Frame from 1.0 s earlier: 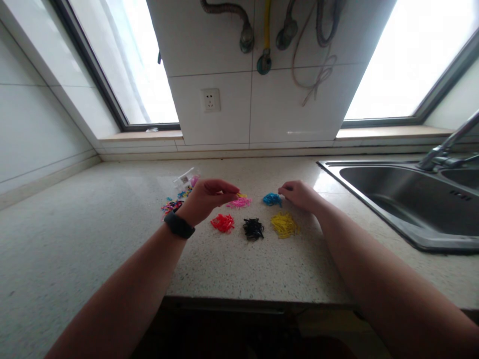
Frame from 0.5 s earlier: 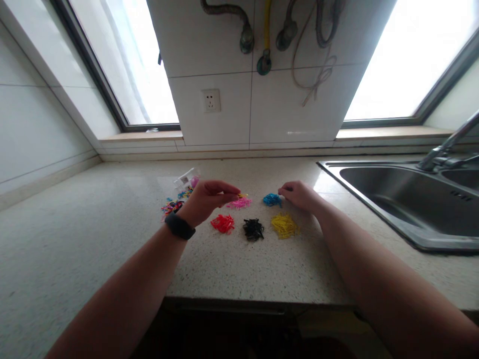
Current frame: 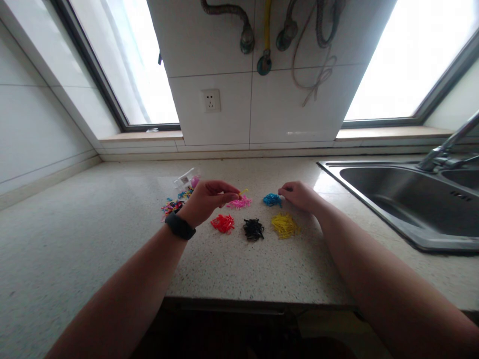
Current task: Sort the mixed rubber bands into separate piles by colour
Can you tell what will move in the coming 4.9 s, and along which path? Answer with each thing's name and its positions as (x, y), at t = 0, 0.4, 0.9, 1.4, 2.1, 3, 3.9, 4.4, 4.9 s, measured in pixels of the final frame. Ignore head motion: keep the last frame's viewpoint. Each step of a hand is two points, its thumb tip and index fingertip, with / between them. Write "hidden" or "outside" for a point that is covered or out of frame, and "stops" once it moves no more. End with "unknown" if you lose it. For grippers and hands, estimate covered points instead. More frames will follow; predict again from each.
left hand: (238, 197)/(238, 194) (237, 193)/(237, 192) (236, 193)/(237, 194) (237, 193)/(236, 196) (238, 193)/(234, 199) (302, 228)/(295, 226) (206, 176)/(208, 185) (172, 170)/(174, 179) (161, 166)/(161, 174)
right hand: (279, 191)/(279, 195) (279, 191)/(279, 195) (278, 191)/(279, 196) (278, 191)/(279, 196) (278, 192)/(279, 196) (279, 190)/(278, 194) (279, 189)/(279, 193) (280, 187)/(279, 191) (270, 180)/(267, 184)

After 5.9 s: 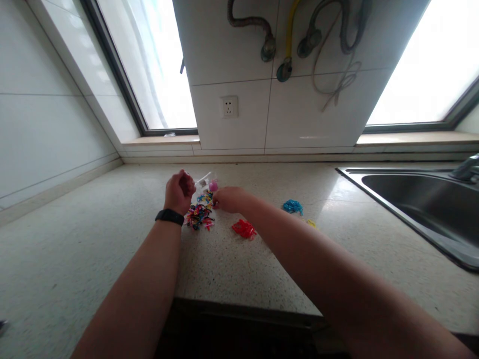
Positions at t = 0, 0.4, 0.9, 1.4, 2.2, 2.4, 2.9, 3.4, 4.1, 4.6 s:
blue rubber band: hidden hidden (215, 201) (219, 199) (302, 195) (304, 197) (302, 197) (301, 199) stops
left hand: (185, 171)/(186, 178) (186, 172)/(186, 178) (188, 172)/(188, 179) (188, 172)/(188, 178) (193, 175)/(193, 181) stops
right hand: (216, 208)/(215, 206) (218, 206)/(218, 205) (219, 208)/(219, 207) (222, 202)/(222, 204) (301, 201)/(304, 197) (302, 201)/(306, 198) (301, 202)/(304, 199) stops

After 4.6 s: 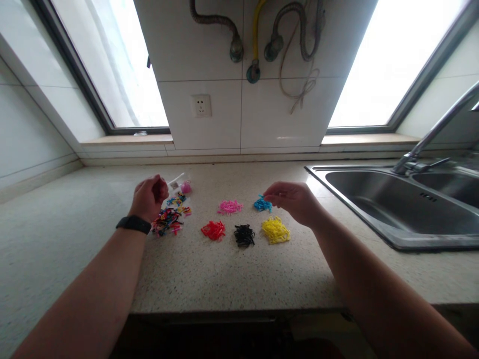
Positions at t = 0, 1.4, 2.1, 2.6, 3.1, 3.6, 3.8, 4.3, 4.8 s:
blue rubber band: (263, 197) (269, 205) stops
right hand: (264, 198)/(265, 198) (266, 196)/(268, 199) (266, 196)/(269, 201) (266, 196)/(269, 203) (267, 196)/(270, 204) (266, 199)/(269, 204) (269, 202)/(269, 206) (272, 205)/(268, 204) (273, 204)/(267, 202)

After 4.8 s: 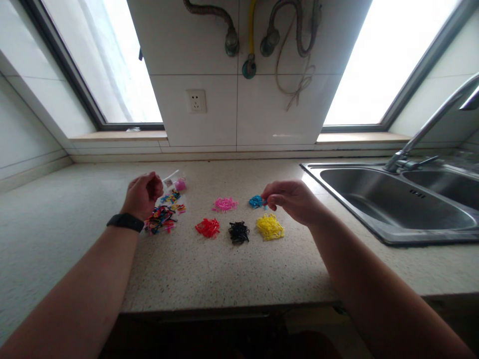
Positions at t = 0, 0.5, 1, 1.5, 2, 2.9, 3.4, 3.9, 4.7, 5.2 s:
red rubber band: hidden hidden hidden hidden hidden (182, 209) (182, 209) (181, 208) (182, 198) (191, 191)
left hand: (156, 175)/(156, 181) (157, 175)/(156, 182) (157, 175)/(158, 182) (158, 175)/(158, 182) (157, 175)/(157, 182) (182, 193)/(182, 197) (183, 204)/(186, 205) (182, 205)/(183, 205) (181, 197)/(179, 197) (190, 190)/(188, 191)

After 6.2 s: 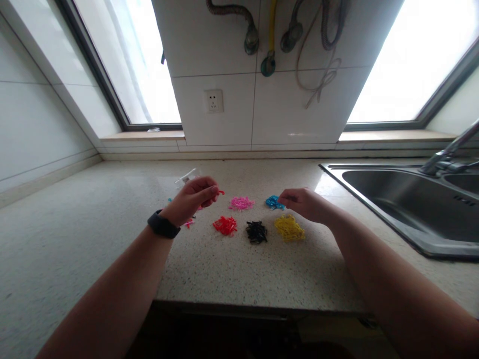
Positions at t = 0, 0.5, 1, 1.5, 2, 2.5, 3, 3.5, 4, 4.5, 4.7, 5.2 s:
red rubber band: (221, 192) (220, 193) (221, 195) (225, 204) (226, 206) (224, 210) (218, 220) hidden hidden hidden hidden hidden
left hand: (218, 188)/(215, 196) (219, 190)/(215, 196) (219, 190)/(216, 197) (220, 200)/(219, 201) (221, 208)/(220, 204) (222, 207)/(222, 207) (216, 221)/(215, 223) (218, 216)/(211, 222) (194, 173)/(197, 187) (177, 167)/(182, 179) stops
right hand: (279, 201)/(282, 207) (280, 202)/(283, 207) (279, 202)/(283, 208) (279, 203)/(282, 208) (279, 203)/(283, 209) (278, 203)/(283, 209) (279, 203)/(282, 208) (279, 203)/(283, 209) (278, 203)/(282, 209) (274, 201)/(275, 204) (262, 195)/(262, 200) (212, 204)/(213, 204)

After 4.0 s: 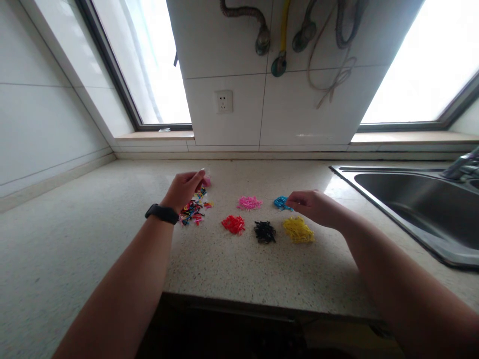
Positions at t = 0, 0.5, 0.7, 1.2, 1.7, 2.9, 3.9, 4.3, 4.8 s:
yellow rubber band: (210, 205) (210, 205) (210, 205) (210, 205) (210, 206) (284, 199) (295, 208) (310, 209) (314, 210)
left hand: (204, 172)/(207, 186) (188, 166)/(192, 178) (187, 165)/(191, 177) (188, 166)/(192, 179) (191, 167)/(195, 180) (198, 172)/(201, 184) (201, 175)/(204, 187) stops
right hand: (287, 205)/(291, 210) (283, 202)/(283, 206) (271, 196)/(271, 200) (221, 203)/(221, 203) (213, 205)/(213, 203) (283, 199)/(286, 197) (294, 210)/(295, 205) (306, 210)/(303, 207) (310, 210)/(306, 208)

